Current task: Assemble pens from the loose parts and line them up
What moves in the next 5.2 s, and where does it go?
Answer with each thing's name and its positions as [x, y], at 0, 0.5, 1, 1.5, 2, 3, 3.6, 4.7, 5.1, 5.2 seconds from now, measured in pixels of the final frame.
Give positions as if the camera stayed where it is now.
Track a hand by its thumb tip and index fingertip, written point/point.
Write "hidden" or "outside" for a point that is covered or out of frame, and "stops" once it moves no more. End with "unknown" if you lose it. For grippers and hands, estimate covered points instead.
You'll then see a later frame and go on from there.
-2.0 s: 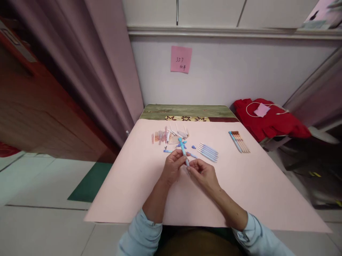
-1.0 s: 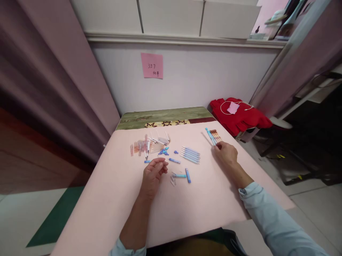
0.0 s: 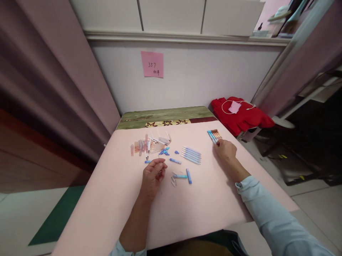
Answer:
left hand: [163, 163]/[164, 161] [148, 161]/[150, 161] [142, 163]/[144, 165] [147, 164]/[149, 166] [141, 166]/[148, 166] [148, 172]/[150, 170] [149, 172]/[151, 169] [154, 177]/[159, 174] stops
right hand: [217, 144]/[217, 145] [232, 142]/[226, 144] [214, 152]/[215, 152] [214, 152]/[216, 150] [204, 156]/[204, 158] [201, 159]/[203, 161] [199, 163]/[200, 165] stops

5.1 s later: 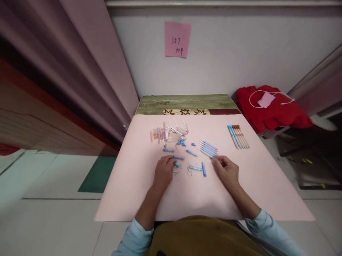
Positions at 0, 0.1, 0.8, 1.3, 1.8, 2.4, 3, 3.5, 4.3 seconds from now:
short turquoise pen barrel: [176, 165] [177, 165] [176, 161] [168, 155] [166, 156] [168, 156] [174, 157] [173, 157] [168, 154]
small white pen insert: hidden hidden hidden hidden [188, 165] [191, 158] [182, 158] [180, 158] hidden
left hand: [173, 164]/[177, 162] [174, 164]/[177, 162] [174, 161]/[176, 158] [169, 156]/[169, 154] [167, 156]/[165, 148] [168, 156]/[167, 151] [174, 158]/[173, 154] [174, 158]/[173, 154] [167, 154]/[167, 153]
right hand: [216, 159]/[216, 160] [215, 159]/[215, 160] [215, 160]/[215, 160] [204, 162]/[204, 162] [189, 163]/[192, 163] [190, 154]/[191, 156] [185, 158]/[186, 156] [180, 159]/[181, 158] [195, 152]/[195, 150]

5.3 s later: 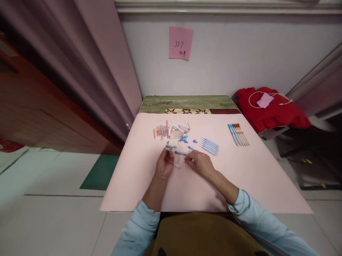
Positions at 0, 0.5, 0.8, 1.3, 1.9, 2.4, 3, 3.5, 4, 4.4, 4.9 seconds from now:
small clear pen insert: [179, 162] [179, 162] [179, 163] [181, 150] [180, 150] [178, 150] hidden hidden hidden hidden hidden
left hand: [166, 149]/[168, 147] [167, 149]/[169, 147] [167, 150]/[169, 147] [174, 150]/[173, 148] [174, 151]/[173, 148] [173, 151]/[173, 148] [172, 151]/[172, 148] [167, 148]/[169, 149] [169, 150]/[171, 148] [173, 151]/[172, 149] [175, 153]/[174, 150]
right hand: [188, 161]/[186, 161] [179, 162]/[178, 162] [181, 162]/[181, 161] [184, 149]/[184, 150] [182, 149]/[182, 150] [179, 150]/[180, 150] [192, 149]/[191, 148] [203, 159]/[202, 159] [202, 158]/[201, 158] [186, 152]/[187, 152] [180, 152]/[179, 153]

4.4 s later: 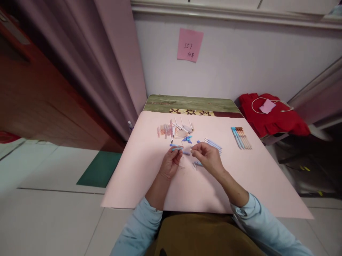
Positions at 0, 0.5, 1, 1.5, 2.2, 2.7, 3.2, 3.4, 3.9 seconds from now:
right hand: [192, 151]/[193, 151] [185, 150]/[184, 152] [181, 152]/[183, 152] [183, 153]/[182, 149] [203, 146]/[201, 145] [221, 152]/[219, 153] [215, 154]/[216, 153] stops

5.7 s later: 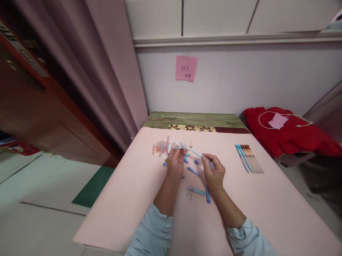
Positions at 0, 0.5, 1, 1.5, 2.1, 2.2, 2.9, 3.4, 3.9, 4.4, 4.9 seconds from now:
left hand: [180, 147]/[179, 148] [182, 149]/[181, 149] [185, 150]/[181, 149] [186, 151]/[183, 151] [185, 151]/[187, 151] stops

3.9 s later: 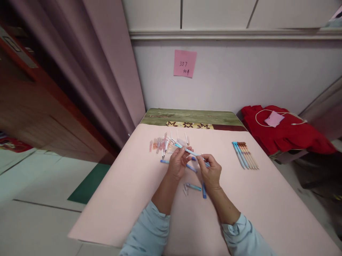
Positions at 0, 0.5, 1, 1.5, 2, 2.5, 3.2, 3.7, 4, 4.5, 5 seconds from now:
left hand: [185, 148]/[186, 148] [183, 147]/[183, 148] [184, 148]/[184, 148] [185, 148]/[186, 148] [186, 150]/[185, 148] [187, 150]/[188, 149] [187, 150]/[187, 149] [188, 151]/[189, 149] [188, 151]/[188, 150] [188, 151]/[188, 151] [178, 146]/[180, 147]

